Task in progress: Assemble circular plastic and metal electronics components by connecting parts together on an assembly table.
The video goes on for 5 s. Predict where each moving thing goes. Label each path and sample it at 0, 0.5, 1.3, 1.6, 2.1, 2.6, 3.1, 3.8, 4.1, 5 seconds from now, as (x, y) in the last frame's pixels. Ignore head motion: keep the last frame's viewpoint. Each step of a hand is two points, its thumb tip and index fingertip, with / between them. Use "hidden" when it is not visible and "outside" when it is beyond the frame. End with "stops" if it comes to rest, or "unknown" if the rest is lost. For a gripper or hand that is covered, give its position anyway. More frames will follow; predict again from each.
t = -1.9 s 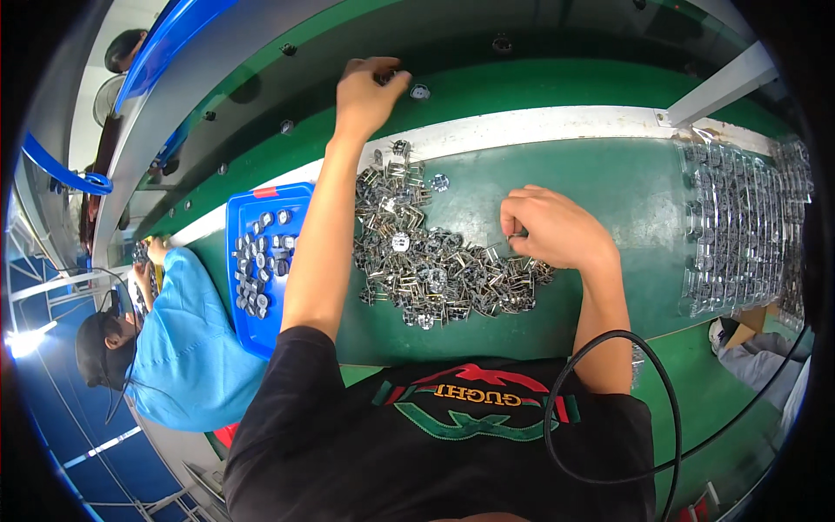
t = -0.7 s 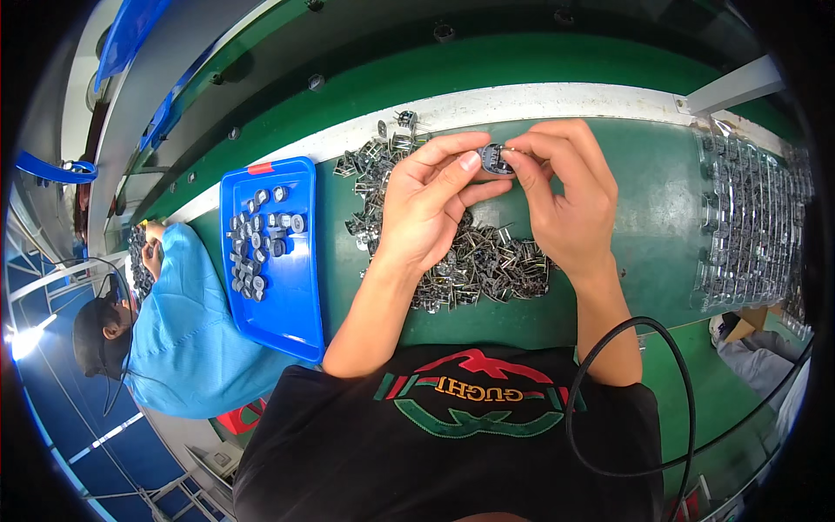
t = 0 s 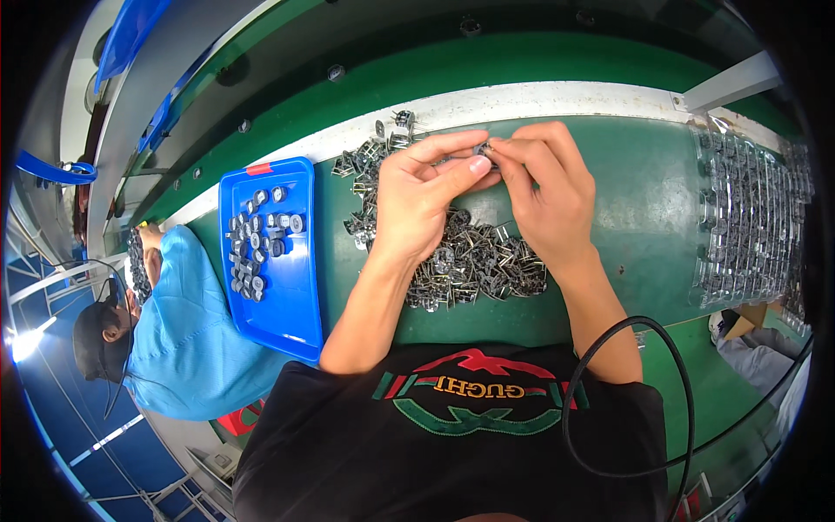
round grey plastic housing: (483, 153) (359, 72) (470, 37) (551, 27) stops
round grey plastic housing: (335, 72) (348, 69) (369, 64) (409, 140) (446, 172) (441, 169) (353, 68) (488, 36) stops
round grey plastic housing: (244, 125) (244, 125) (244, 125) (244, 125) (244, 125) (244, 125) (287, 110) (335, 97) (371, 180) (420, 182)
metal pin insert: (487, 151) (360, 70) hidden hidden hidden hidden hidden hidden hidden hidden
metal pin insert: hidden hidden (500, 175) (492, 181) (479, 175) (466, 169) (370, 65) hidden hidden hidden
metal pin insert: hidden hidden hidden hidden hidden hidden hidden (503, 201) (495, 186) (478, 170)
left hand: (476, 156)/(482, 135) (353, 76)/(348, 68) (395, 70)/(392, 59) (422, 136)/(438, 116) (466, 190)/(470, 153) (453, 168)/(455, 141) (368, 64)/(356, 61) (371, 106)/(360, 85) (433, 158)/(441, 137) (472, 191)/(467, 149)
right hand: (500, 153)/(500, 140) (507, 222)/(483, 214) (513, 172)/(498, 172) (495, 181)/(488, 174) (489, 172)/(488, 159) (488, 179)/(475, 167) (503, 227)/(497, 221) (511, 205)/(498, 196) (503, 185)/(498, 176) (496, 169)/(492, 156)

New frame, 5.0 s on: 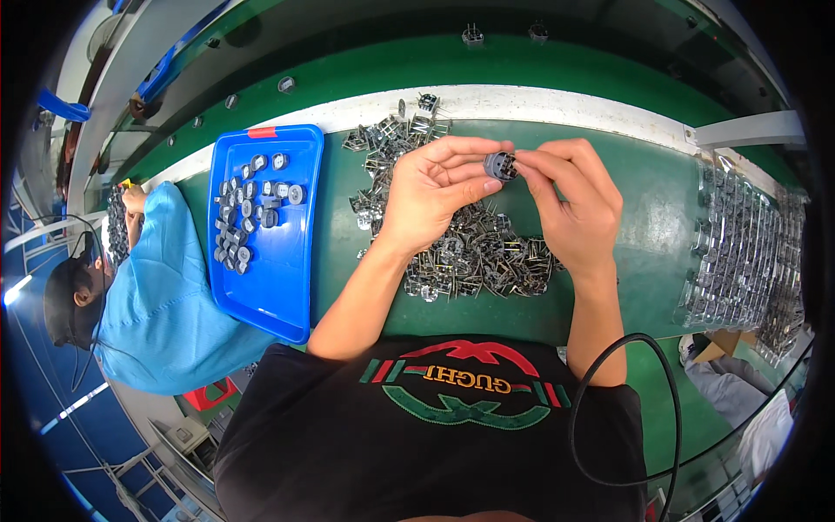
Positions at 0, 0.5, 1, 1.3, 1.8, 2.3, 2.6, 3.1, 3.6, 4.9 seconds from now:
round grey plastic housing: (497, 166) (502, 170) (403, 36) stops
round grey plastic housing: (286, 85) (286, 85) (286, 85) (331, 87) (412, 99) (431, 171) (432, 178) (408, 193) (468, 156) (514, 166)
metal pin insert: (508, 166) (491, 165) (393, 40) hidden hidden hidden hidden hidden hidden hidden
metal pin insert: hidden hidden (506, 226) (519, 184) (531, 144) (509, 177) (504, 171) (454, 213) (527, 174) (497, 162)
left hand: (493, 185)/(494, 143) (484, 170)/(486, 144) (388, 40)/(383, 33) (356, 46)/(348, 42) (409, 85)/(414, 82) (463, 137)/(477, 137) (472, 150)/(492, 144) (451, 149)/(488, 112) (488, 175)/(495, 132) (488, 181)/(491, 145)
right hand: (524, 167)/(526, 154) (510, 176)/(501, 157) (512, 224)/(515, 214) (523, 191)/(514, 175) (516, 161)/(513, 132) (500, 185)/(499, 161) (507, 170)/(511, 153) (466, 211)/(463, 196) (524, 169)/(523, 155) (506, 166)/(511, 153)

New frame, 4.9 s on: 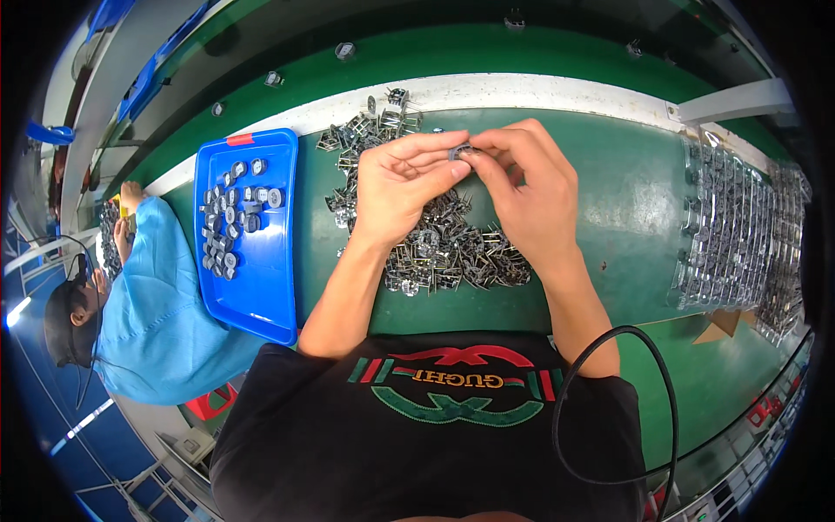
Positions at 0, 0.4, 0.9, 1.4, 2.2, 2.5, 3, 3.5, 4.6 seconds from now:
round grey plastic housing: (459, 153) (391, 53) (406, 3) stops
round grey plastic housing: (344, 51) (370, 65) (403, 85) (438, 110) (454, 154) (433, 133) (354, 44) hidden (575, 31)
round grey plastic housing: (273, 78) (273, 78) (273, 78) (273, 78) (273, 78) (273, 78) (273, 78) (401, 27) (472, 164)
metal pin insert: (465, 151) (388, 56) hidden hidden hidden hidden hidden hidden hidden
metal pin insert: hidden hidden (462, 201) (481, 145) (466, 155) (438, 133) hidden hidden hidden
metal pin insert: hidden hidden hidden hidden hidden hidden (454, 212) (463, 170) (501, 134)
left hand: (458, 172)/(459, 134) (383, 53)/(375, 41) (382, 31)/(367, 24) (438, 132)/(442, 92) (468, 174)/(471, 136) (427, 130)/(434, 107) (359, 46)/(349, 42) (403, 46)/(405, 23) (460, 146)/(473, 123)
right hand: (474, 155)/(477, 141) (471, 211)/(469, 196) (473, 207)/(466, 199) (488, 151)/(495, 141) (474, 153)/(473, 140) (475, 172)/(465, 156) (465, 213)/(466, 199) (481, 178)/(478, 167) (499, 139)/(498, 123)

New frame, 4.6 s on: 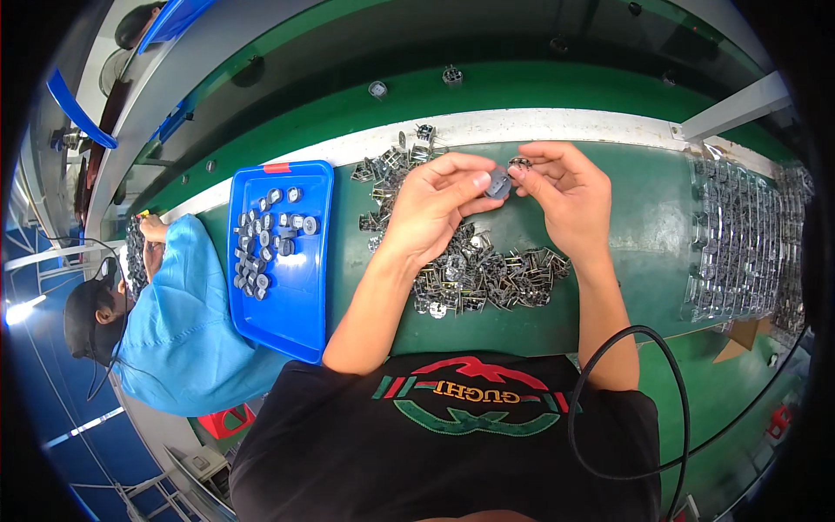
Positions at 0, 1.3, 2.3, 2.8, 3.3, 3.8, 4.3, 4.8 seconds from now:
round grey plastic housing: (497, 184) (498, 180) (605, 90) (633, 67) stops
round grey plastic housing: (377, 89) (377, 89) (472, 71) (528, 137) (514, 169) (514, 162) (424, 74) (550, 61)
round grey plastic housing: (211, 164) (211, 164) (211, 164) (211, 164) (211, 164) (211, 164) (211, 164) (266, 152)
metal pin insert: (519, 166) (491, 180) hidden hidden hidden hidden hidden hidden
metal pin insert: hidden hidden (494, 197) (534, 151) (507, 171) (497, 165) (411, 76) hidden
metal pin insert: hidden hidden hidden hidden hidden hidden (474, 193) (497, 175)
left hand: (483, 177)/(495, 157) (481, 182)/(482, 158) (456, 76)/(464, 55) (506, 158)/(504, 126) (504, 190)/(502, 156) (489, 163)/(491, 140) (411, 74)/(402, 72) (309, 115)/(301, 108)
right hand: (517, 170)/(517, 156) (499, 180)/(497, 167) (515, 196)/(491, 190) (536, 161)/(525, 138) (516, 169)/(515, 159) (510, 166)/(506, 149) (481, 198)/(483, 191) (513, 185)/(497, 173)

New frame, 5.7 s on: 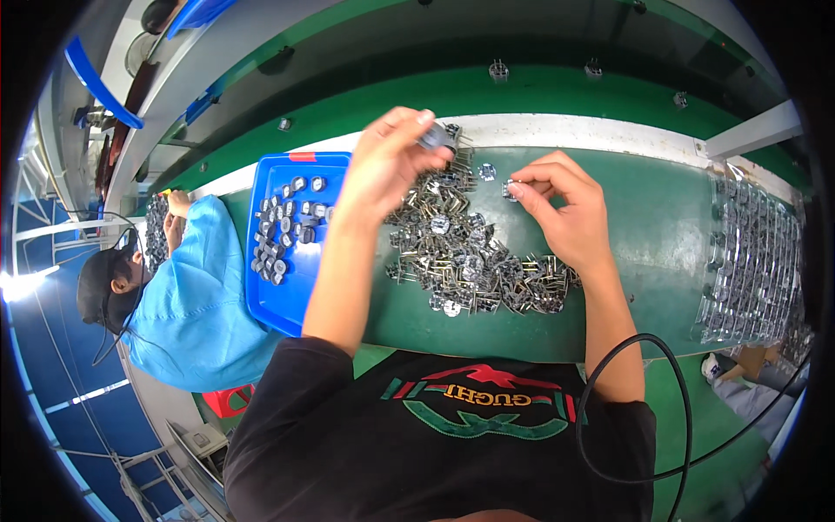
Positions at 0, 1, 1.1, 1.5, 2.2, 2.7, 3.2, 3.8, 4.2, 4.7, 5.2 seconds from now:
round grey plastic housing: (434, 136) (531, 182) (529, 182) (490, 125) (429, 65) stops
round grey plastic housing: (284, 124) (284, 124) (284, 124) (284, 124) (349, 100) (379, 91) (327, 91) (412, 131) (434, 98) (512, 100) (564, 89)
metal pin insert: (510, 189) (522, 181) (521, 180) (488, 121) hidden hidden hidden hidden hidden hidden hidden
metal pin insert: hidden hidden hidden hidden hidden (525, 191) (528, 108) (511, 148) (512, 109) (531, 97) hidden
left hand: (426, 116)/(429, 121) (513, 197)/(511, 162) (509, 192)/(509, 161) (475, 121)/(470, 105) (363, 95)/(357, 78) (406, 101)/(398, 79) (486, 129)/(491, 62) (495, 169)/(533, 98) (505, 131)/(506, 81) (449, 112)/(448, 83) (336, 240)/(329, 220)
right hand: (516, 189)/(519, 178) (526, 181)/(532, 168) (522, 182)/(525, 167) (537, 172)/(525, 152) (507, 197)/(495, 172) (533, 189)/(532, 178) (533, 112)/(533, 92) (520, 145)/(511, 126) (513, 109)/(518, 84) (535, 95)/(535, 86) (587, 80)/(578, 61)

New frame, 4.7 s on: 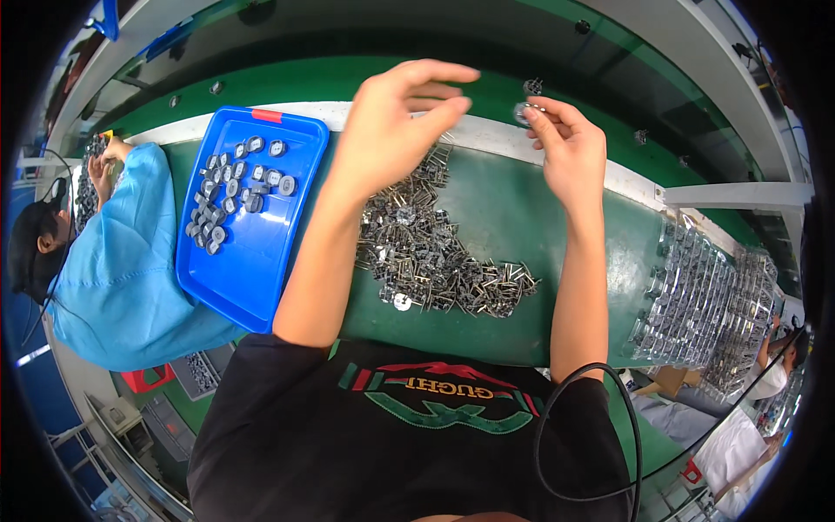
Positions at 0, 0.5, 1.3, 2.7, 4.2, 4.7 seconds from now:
round grey plastic housing: (524, 114) (549, 114) (622, 156) stops
round grey plastic housing: (287, 185) (287, 185) (287, 193) (435, 147) (484, 100) (484, 100)
metal pin insert: hidden hidden (425, 123) (454, 143) (484, 99) (484, 99)
left hand: (459, 106)/(464, 77) (285, 213)/(281, 190) (298, 205)/(288, 189) (408, 151)/(430, 119) (430, 211)/(434, 190) (465, 244)/(453, 227)
right hand: (532, 112)/(533, 103) (573, 109)/(570, 90) (446, 117)/(445, 110) (462, 145)/(461, 121) (571, 115)/(546, 75) (543, 252)/(486, 128)

